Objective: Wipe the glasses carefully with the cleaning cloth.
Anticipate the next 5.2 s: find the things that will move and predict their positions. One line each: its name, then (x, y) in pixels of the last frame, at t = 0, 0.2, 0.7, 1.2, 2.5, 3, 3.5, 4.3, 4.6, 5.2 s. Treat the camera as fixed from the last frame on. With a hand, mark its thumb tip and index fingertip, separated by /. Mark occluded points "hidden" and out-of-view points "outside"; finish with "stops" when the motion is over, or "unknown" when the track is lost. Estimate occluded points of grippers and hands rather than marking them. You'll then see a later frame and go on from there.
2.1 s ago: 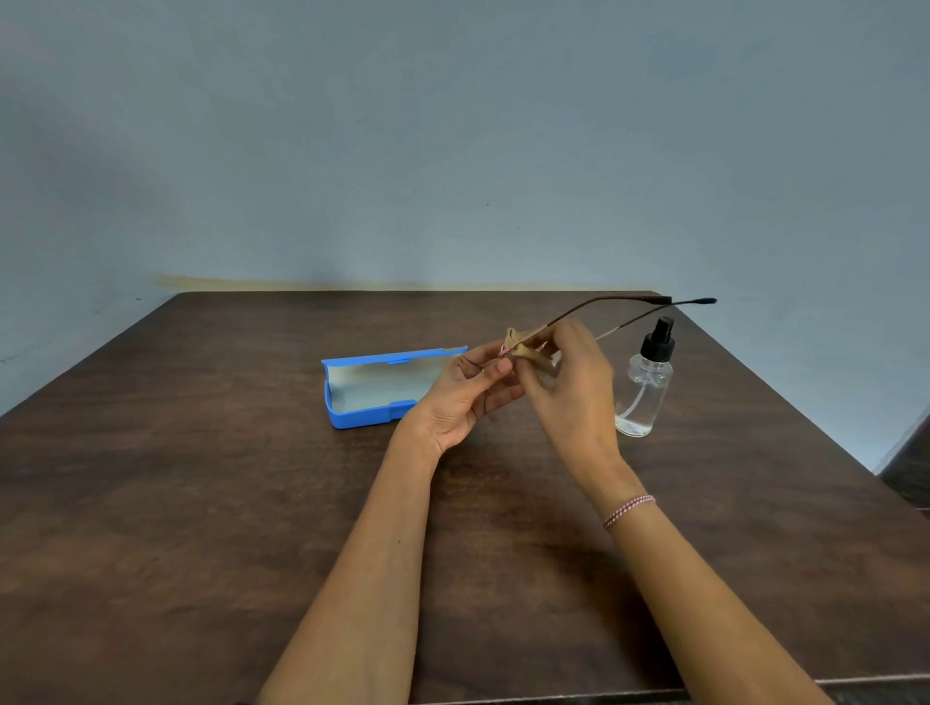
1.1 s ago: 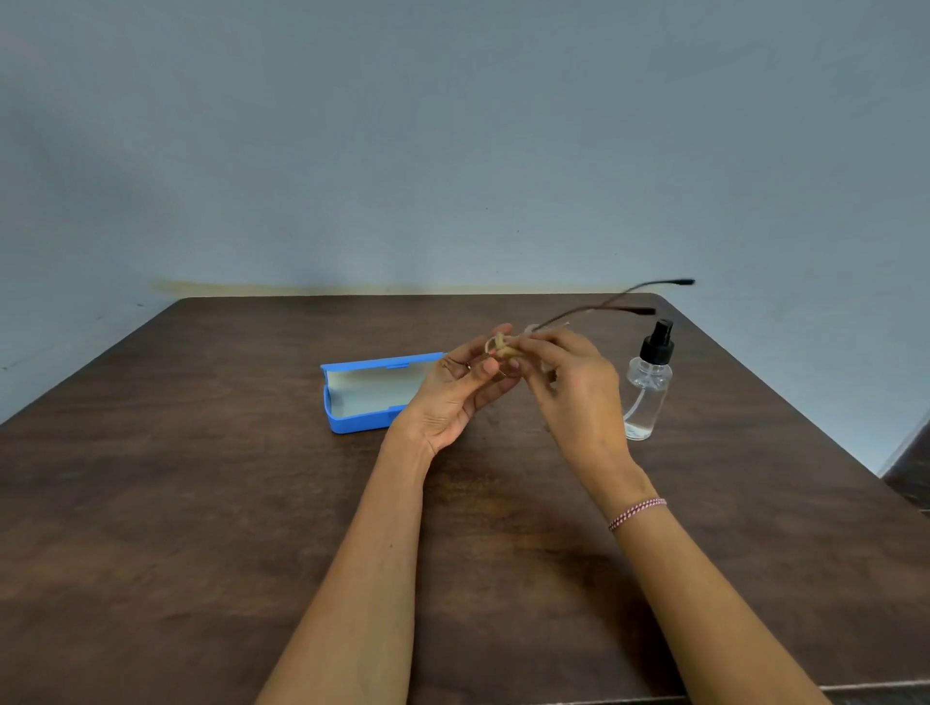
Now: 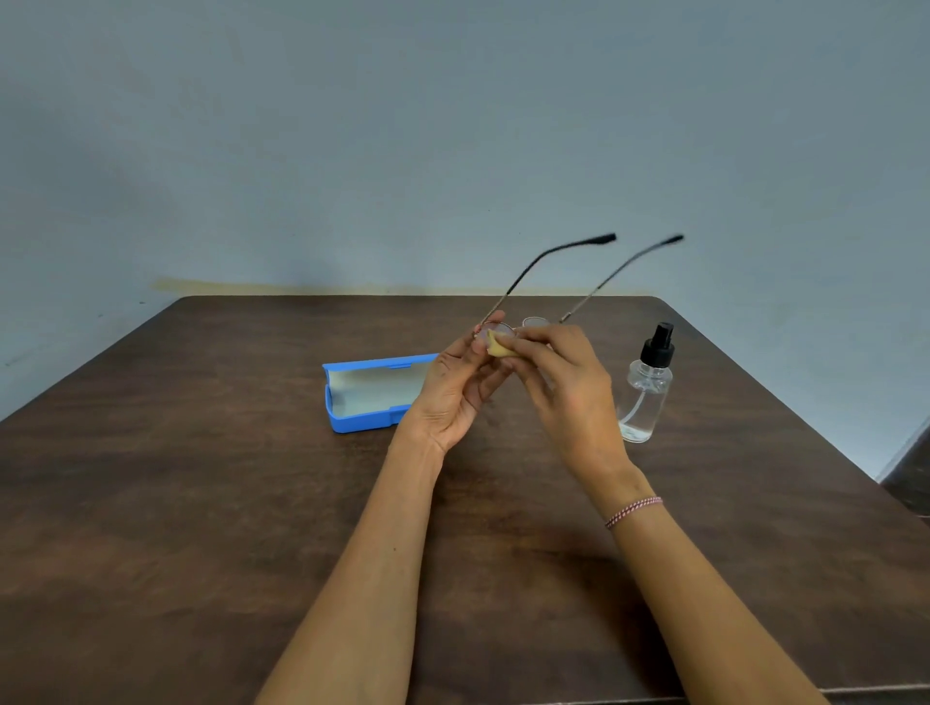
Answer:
round metal-frame eyeglasses: (517, 329) (531, 347) (523, 338) (530, 351) (510, 331) (486, 335) (495, 353) (482, 364) (477, 356) (475, 354)
yellow cleaning cloth: (498, 345) (512, 337) (502, 347) (528, 345) (539, 342) (518, 348) (515, 339) (503, 344) (502, 341) (512, 343)
left hand: (494, 338)/(511, 318) (515, 353)/(533, 334) (504, 352)/(520, 326) (494, 345)/(520, 324) (455, 318)/(496, 311) (506, 337)/(539, 334) (513, 357)/(530, 339) (513, 364)/(524, 322) (505, 356)/(514, 314) (506, 362)/(512, 318)
right hand: (514, 356)/(509, 332) (530, 352)/(522, 328) (518, 355)/(510, 334) (547, 351)/(541, 335) (552, 351)/(547, 329) (534, 365)/(523, 335) (530, 354)/(519, 324) (524, 365)/(502, 333) (518, 360)/(504, 333) (523, 354)/(518, 334)

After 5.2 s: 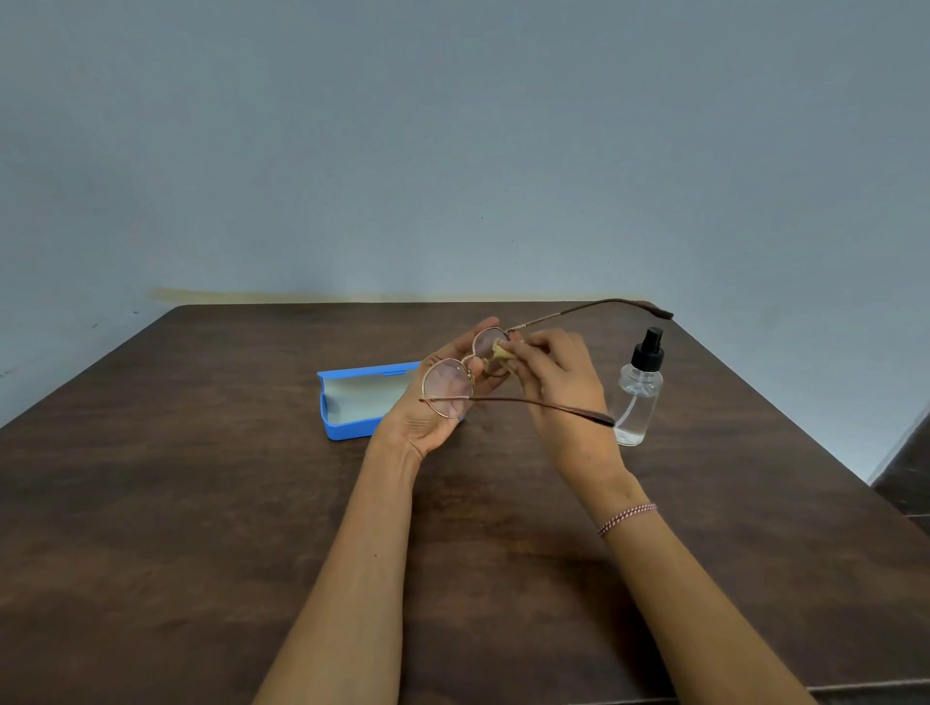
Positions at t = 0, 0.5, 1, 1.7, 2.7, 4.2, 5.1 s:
round metal-frame eyeglasses: (468, 360) (462, 351) (446, 339) (447, 343) (497, 355) (475, 359) (481, 375)
yellow cleaning cloth: (504, 349) (499, 355) (502, 350) (517, 372) (524, 343) (508, 352) (497, 357)
left hand: (498, 368)/(504, 325) (497, 351)/(501, 328) (448, 333)/(480, 316) (462, 339)/(479, 323) (513, 358)/(525, 357) (496, 355)/(500, 321) (509, 377)/(523, 356)
right hand: (515, 360)/(511, 341) (515, 366)/(505, 347) (520, 361)/(510, 334) (527, 363)/(528, 337) (533, 358)/(529, 322) (525, 373)/(508, 347) (523, 367)/(487, 356)

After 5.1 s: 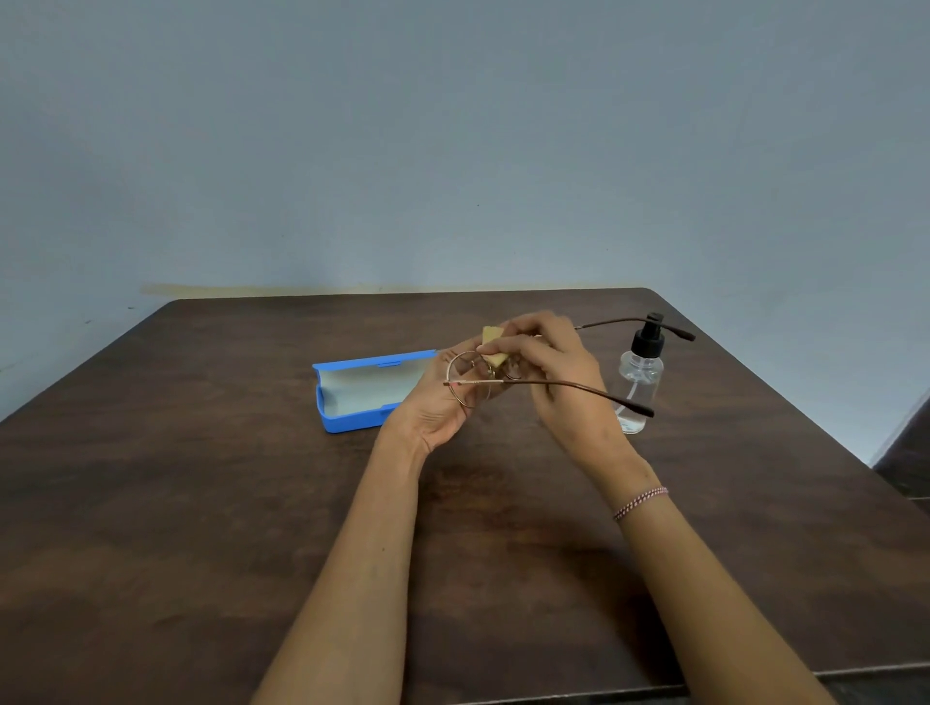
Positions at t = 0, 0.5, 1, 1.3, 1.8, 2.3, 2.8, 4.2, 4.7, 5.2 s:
round metal-frame eyeglasses: (478, 365) (475, 347) (480, 362) (474, 358) (458, 337) (476, 350) (470, 341) (524, 346) (523, 352) (516, 365)
yellow cleaning cloth: (494, 346) (509, 351) (515, 358) (495, 342) (506, 338) (501, 343) (501, 340) (564, 335) (559, 340) (555, 348)
left hand: (507, 366)/(521, 344) (503, 351)/(507, 322) (504, 362)/(514, 326) (498, 356)/(507, 321) (485, 332)/(489, 308) (502, 347)/(505, 315) (490, 343)/(503, 326) (458, 314)/(491, 334) (467, 322)/(514, 327) (470, 334)/(513, 322)
right hand: (521, 356)/(484, 345) (518, 355)/(503, 338) (522, 357)/(515, 343) (510, 356)/(498, 335) (519, 355)/(507, 332) (514, 362)/(503, 337) (505, 352)/(501, 335) (576, 332)/(553, 330) (564, 334)/(542, 335) (558, 343)/(537, 348)

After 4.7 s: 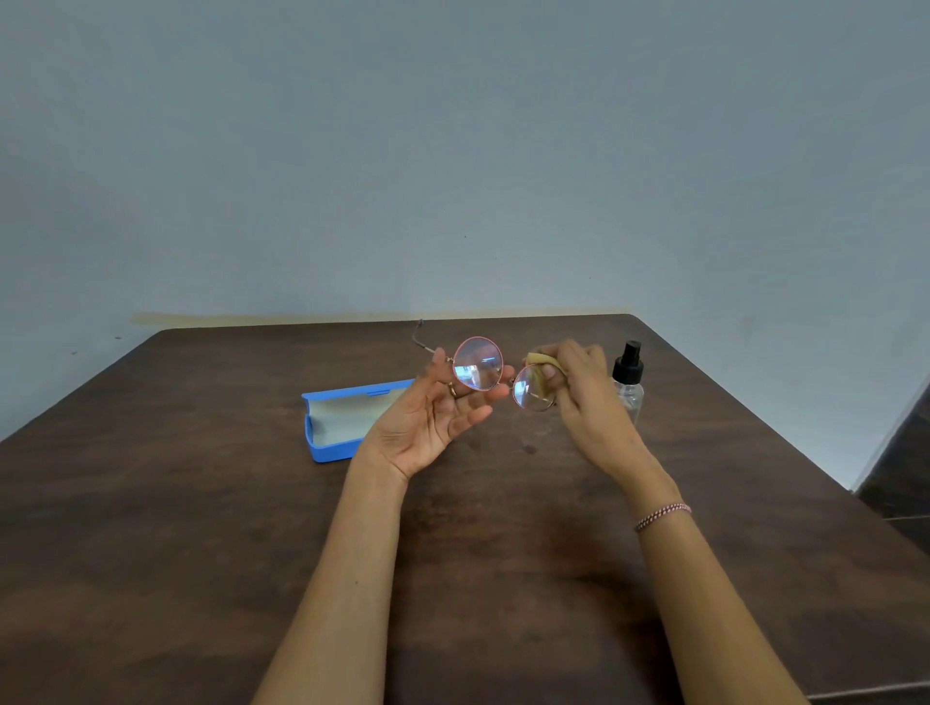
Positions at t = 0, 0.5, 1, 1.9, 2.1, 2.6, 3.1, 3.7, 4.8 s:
round metal-frame eyeglasses: (507, 381) (501, 393) (509, 388) (452, 341) (457, 355) (446, 358) (453, 341) (458, 333) (457, 350)
yellow cleaning cloth: (542, 368) (539, 376) (543, 366) (437, 338) (448, 328) (439, 346) (427, 348) (441, 344) (437, 340)
left hand: (452, 353)/(499, 356) (455, 364)/(497, 352) (469, 369)/(497, 339) (434, 347)/(457, 316) (444, 357)/(467, 325) (451, 367)/(466, 340) (447, 359)/(459, 312) (429, 345)/(447, 306) (452, 359)/(468, 328)
right hand: (547, 362)/(526, 364) (541, 371)/(522, 376) (550, 364)/(526, 357) (444, 361)/(435, 338) (467, 348)/(452, 318) (459, 368)/(420, 340) (449, 362)/(424, 334) (453, 349)/(442, 327) (466, 366)/(431, 332)

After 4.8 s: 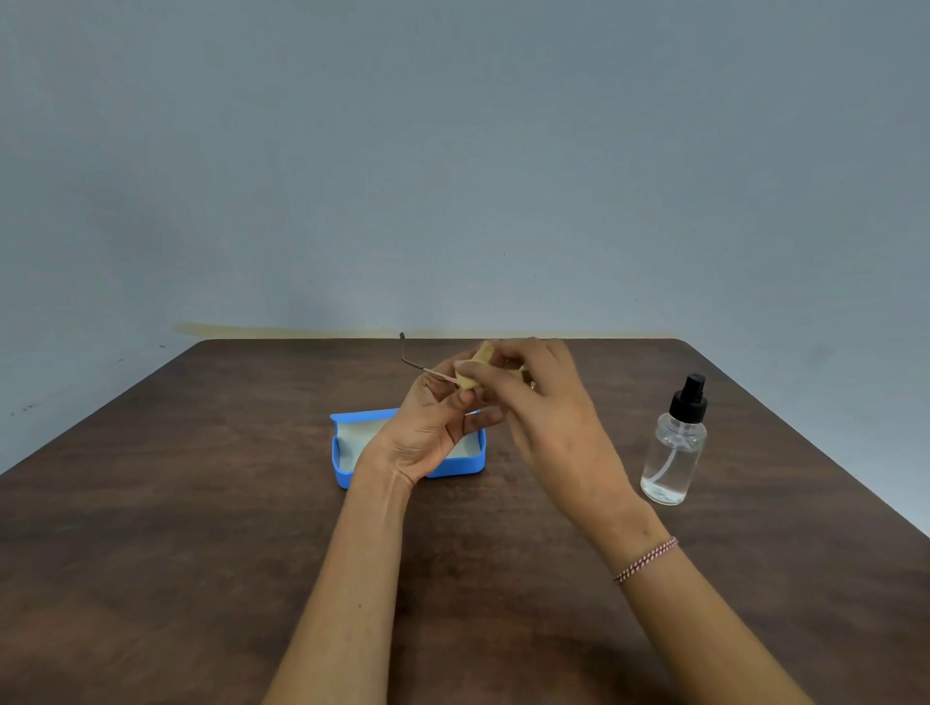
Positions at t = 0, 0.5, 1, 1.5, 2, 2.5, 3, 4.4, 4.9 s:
round metal-frame eyeglasses: (497, 378) (511, 375) (511, 374) (513, 378) (508, 373) (510, 372) (509, 374) (506, 352) (515, 367)
yellow cleaning cloth: (475, 366) (498, 355) (502, 355) (496, 359) (493, 364) (498, 363) (499, 360) (546, 348) (535, 342)
left hand: (492, 389)/(510, 353) (491, 388)/(503, 336) (493, 379)/(506, 332) (502, 390)/(517, 349) (495, 384)/(509, 341) (501, 385)/(508, 336) (503, 387)/(511, 339) (460, 355)/(476, 307) (469, 363)/(485, 313)
right hand: (506, 396)/(469, 358) (519, 370)/(499, 335) (518, 366)/(503, 338) (510, 372)/(494, 342) (503, 378)/(494, 344) (509, 374)/(497, 342) (513, 369)/(500, 333) (562, 346)/(554, 317) (553, 354)/(544, 335)

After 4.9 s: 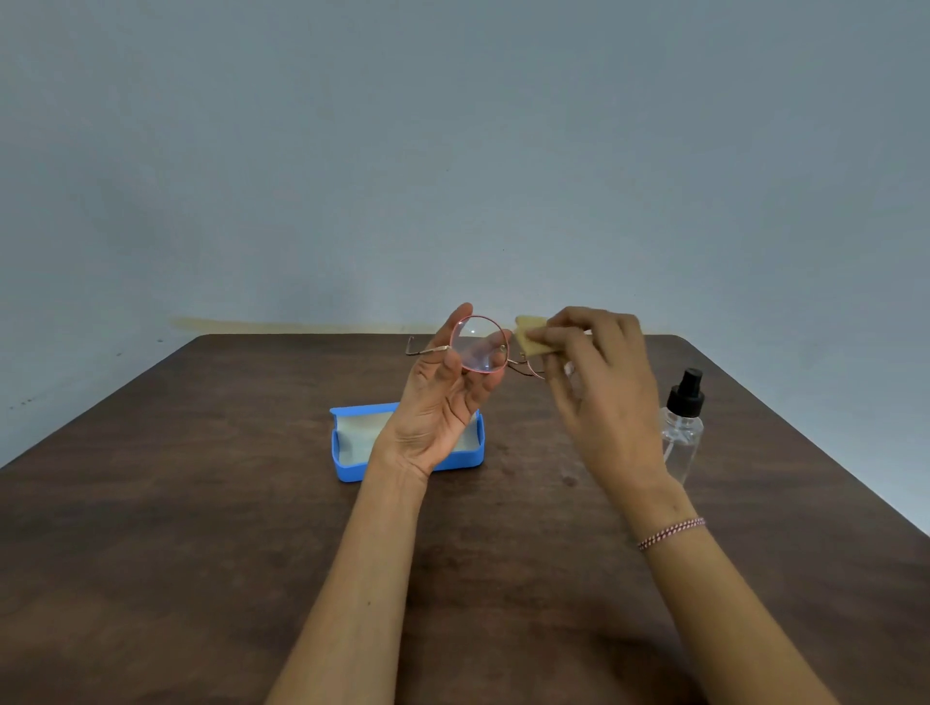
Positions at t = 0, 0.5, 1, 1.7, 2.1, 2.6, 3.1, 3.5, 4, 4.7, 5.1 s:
round metal-frame eyeglasses: (514, 360) (517, 348) (508, 349) (470, 335) (481, 344) (467, 344) (491, 355) (461, 340) (476, 337) (484, 335) (476, 335)
yellow cleaning cloth: (535, 336) (553, 352) (542, 357) (507, 350) (527, 354) (566, 335) (558, 328) (502, 349) (511, 339) stops
left hand: (470, 356)/(485, 307) (462, 328)/(485, 295) (536, 359)/(554, 343) (498, 342)/(513, 312) (509, 351)/(523, 320) (499, 349)/(510, 314) (522, 365)/(533, 329) (490, 350)/(504, 314) (500, 346)/(518, 314) (497, 351)/(516, 313) (495, 345)/(506, 307)
right hand: (552, 348)/(543, 330) (556, 371)/(556, 342) (559, 370)/(552, 356) (498, 365)/(512, 342) (543, 332)/(541, 294) (560, 335)/(576, 305) (556, 334)/(573, 298) (496, 365)/(497, 343) (533, 361)/(513, 324) (543, 363)/(520, 322) (528, 368)/(510, 332)

